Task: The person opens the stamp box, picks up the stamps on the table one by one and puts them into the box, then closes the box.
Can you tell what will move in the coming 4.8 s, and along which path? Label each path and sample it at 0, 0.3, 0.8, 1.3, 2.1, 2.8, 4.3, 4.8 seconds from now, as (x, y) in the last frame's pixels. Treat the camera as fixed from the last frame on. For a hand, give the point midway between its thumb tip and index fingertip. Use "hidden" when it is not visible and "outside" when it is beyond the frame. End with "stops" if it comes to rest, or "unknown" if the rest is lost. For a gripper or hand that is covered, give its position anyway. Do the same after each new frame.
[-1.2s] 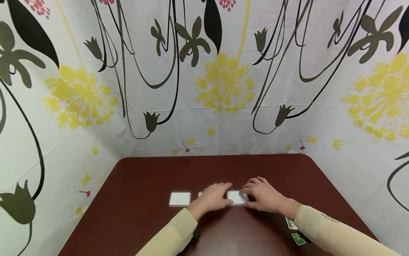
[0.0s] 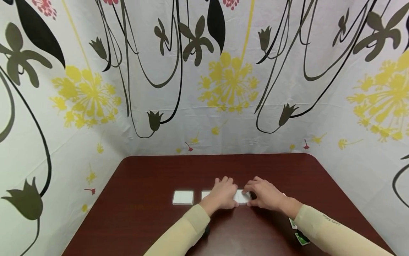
clear plastic box lid: (240, 196) (240, 196) (241, 196) (242, 196) (245, 185) (236, 172) (236, 176) (237, 176)
right hand: (249, 199) (249, 200) (249, 199) (249, 199) (254, 188) (244, 173) (243, 177) (242, 176)

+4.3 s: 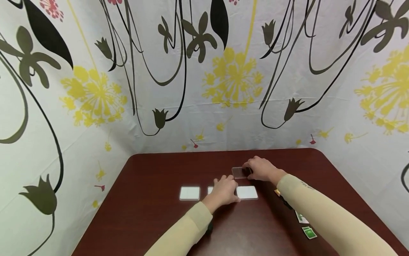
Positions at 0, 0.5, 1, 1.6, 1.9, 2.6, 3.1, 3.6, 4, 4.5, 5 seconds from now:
left hand: (242, 197) (243, 192) (235, 186) (222, 188) (218, 190) (218, 194) (218, 195) (217, 196) (218, 194) stops
right hand: (249, 173) (248, 172) (248, 171) (238, 182) (233, 187) (226, 193) stops

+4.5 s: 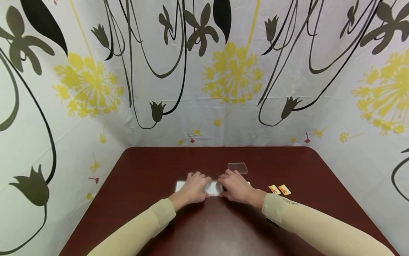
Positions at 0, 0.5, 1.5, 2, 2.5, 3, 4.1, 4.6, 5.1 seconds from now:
clear plastic box lid: (213, 188) (212, 188) (213, 188) (212, 187) (212, 181) (217, 171) (213, 166) stops
right hand: (223, 191) (223, 191) (223, 191) (221, 190) (223, 185) (227, 173) (220, 167) stops

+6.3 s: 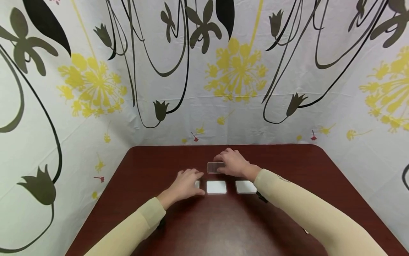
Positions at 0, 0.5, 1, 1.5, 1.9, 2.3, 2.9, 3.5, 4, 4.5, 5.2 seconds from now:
clear plastic box lid: (196, 185) (196, 185) (196, 185) (189, 183) (187, 185) (185, 186) (184, 186) (185, 188) (185, 189) (186, 188) (193, 173)
left hand: (208, 183) (194, 182) (194, 186) (191, 186) stops
right hand: (219, 166) (211, 173) (204, 183) (198, 188) (199, 189) (198, 190) (198, 190) (198, 190) (198, 190) (198, 189) (204, 174)

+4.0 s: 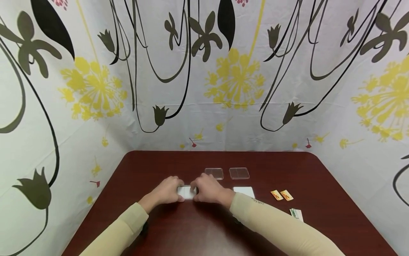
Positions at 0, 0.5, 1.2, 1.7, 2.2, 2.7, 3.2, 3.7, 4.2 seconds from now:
clear plastic box lid: (187, 192) (187, 191) (193, 177) (188, 172) (191, 171) stops
right hand: (196, 195) (196, 194) (203, 179) (196, 174) (198, 173) (198, 175) (199, 176) (199, 176) (203, 173)

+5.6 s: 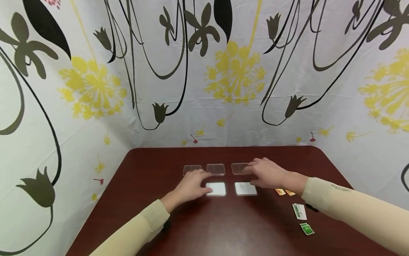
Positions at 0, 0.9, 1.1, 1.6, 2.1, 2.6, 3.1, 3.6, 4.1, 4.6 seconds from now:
orange and yellow stamp: (280, 191) (280, 191) (280, 191) (278, 188) (277, 189) (275, 187) (267, 183) (257, 184) (252, 185) (251, 185)
left hand: (216, 183) (240, 187) (242, 186) (242, 188) stops
right hand: (250, 179) (280, 186) (279, 189) (279, 189) (280, 190) (277, 187) (271, 181) (260, 182) (254, 185) (252, 185)

